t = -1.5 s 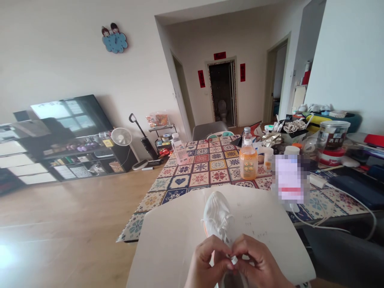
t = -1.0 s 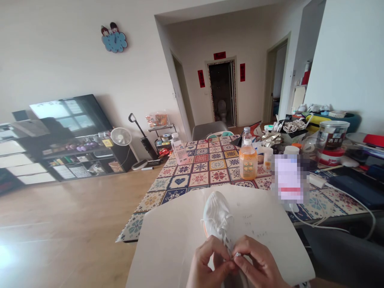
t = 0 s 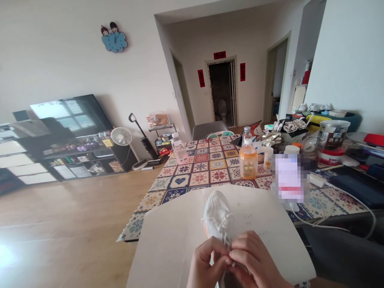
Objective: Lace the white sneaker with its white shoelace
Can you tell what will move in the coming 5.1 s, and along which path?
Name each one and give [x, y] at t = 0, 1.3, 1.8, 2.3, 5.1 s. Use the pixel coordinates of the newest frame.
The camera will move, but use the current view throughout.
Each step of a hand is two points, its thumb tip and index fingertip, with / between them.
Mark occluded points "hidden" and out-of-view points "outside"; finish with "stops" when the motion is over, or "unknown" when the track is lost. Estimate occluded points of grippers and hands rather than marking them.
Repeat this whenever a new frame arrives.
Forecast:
white shoelace: [229, 254] [231, 265] [232, 262] [230, 259] [230, 269]
left hand: [230, 259]/[227, 265] [236, 278]/[226, 267] [223, 272]/[223, 272] [229, 273]/[222, 277] [238, 285]/[241, 285]
right hand: [232, 261]/[229, 262] [234, 274]/[245, 280] [248, 280]/outside [242, 273]/[235, 275] [236, 280]/outside

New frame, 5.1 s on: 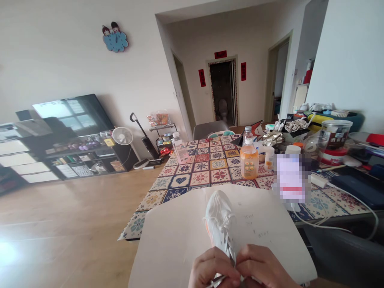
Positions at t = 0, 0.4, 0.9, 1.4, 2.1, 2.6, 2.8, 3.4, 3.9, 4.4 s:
white shoelace: [231, 268] [234, 271] [231, 256] [229, 262] [233, 260] [233, 260] [234, 262] [233, 256] [235, 260] [231, 256]
left hand: [239, 285]/[242, 285] [238, 282]/[240, 280] [187, 238]/[185, 234] [209, 254]/[208, 264] [213, 286]/outside [233, 269]/[231, 256] [233, 268]/[233, 259] [232, 256]/[231, 263] [232, 258]/[231, 261] [227, 252]/[228, 260]
right hand: [237, 279]/[235, 287] outside/[234, 274] [285, 235]/[279, 249] [245, 255]/[253, 263] [255, 263]/[250, 267] [234, 262]/[231, 266] [236, 266]/[231, 267] [234, 260]/[230, 255] [236, 269]/[237, 267] [237, 267]/[225, 266]

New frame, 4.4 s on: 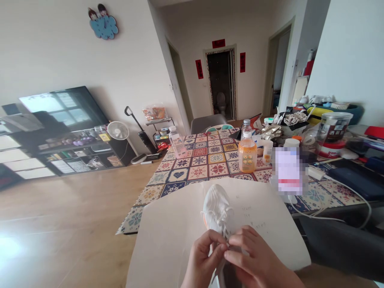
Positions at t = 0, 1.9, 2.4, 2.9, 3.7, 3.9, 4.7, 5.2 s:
white shoelace: [228, 248] hidden hidden [235, 262] [234, 261] [230, 264] [224, 249] [225, 249]

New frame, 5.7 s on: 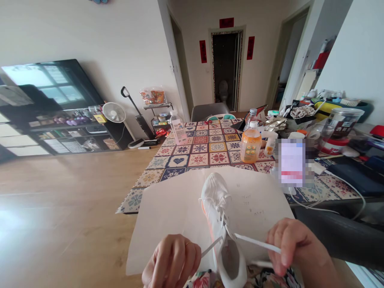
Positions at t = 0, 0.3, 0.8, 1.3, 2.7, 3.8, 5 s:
white shoelace: [229, 234] [231, 234] [231, 249] [229, 248] [227, 236] [231, 238] [229, 230]
left hand: outside [188, 282]/outside [232, 256]/[231, 248] [234, 256]/[231, 263] [203, 225]/[204, 231] [227, 241]/[233, 253] [228, 232]/[225, 238]
right hand: [286, 257]/[282, 271] [308, 246]/[294, 256] [238, 268]/[226, 255] [237, 248]/[236, 251] [254, 230]/[261, 242] [232, 238]/[232, 242] [230, 233]/[225, 230]

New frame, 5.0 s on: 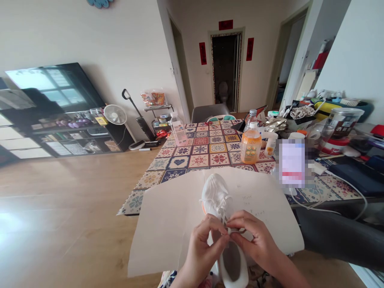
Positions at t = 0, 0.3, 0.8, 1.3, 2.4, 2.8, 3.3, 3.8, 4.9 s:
white shoelace: [230, 231] [230, 234] [228, 231] [224, 228] [232, 247] [230, 241] [233, 236] [230, 237] [230, 249]
left hand: [228, 233]/[226, 239] [230, 234]/[229, 238] [228, 233]/[226, 238] [215, 215]/[212, 215] [219, 245]/[223, 244] [219, 248]/[221, 248] [223, 254]/[216, 257] [151, 276]/[158, 286] [230, 252]/[225, 260]
right hand: [231, 234]/[226, 232] [230, 237]/[231, 244] [233, 244]/[229, 247] [232, 267]/[240, 283] unknown

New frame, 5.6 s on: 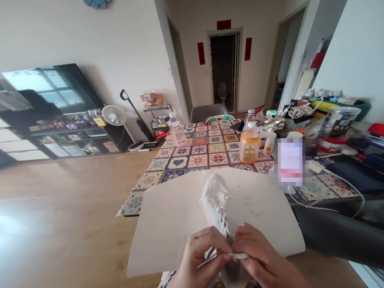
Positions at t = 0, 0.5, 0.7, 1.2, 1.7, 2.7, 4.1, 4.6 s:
white shoelace: [232, 255] [232, 248] [229, 228] [227, 237] [228, 238] [231, 241] [227, 233] [227, 233]
left hand: [231, 256]/[232, 259] [226, 246]/[226, 250] [193, 218]/[191, 221] [200, 222]/[201, 226] [211, 252]/[204, 259] [232, 243]/[228, 241] [228, 234]/[229, 240] [219, 220]/[214, 218]
right hand: [239, 252]/[231, 267] [247, 260]/[237, 261] [268, 224]/[265, 231] [256, 221]/[262, 241] [253, 250]/[257, 254] [229, 248]/[229, 246] [232, 240]/[226, 242] [230, 265]/[236, 279]

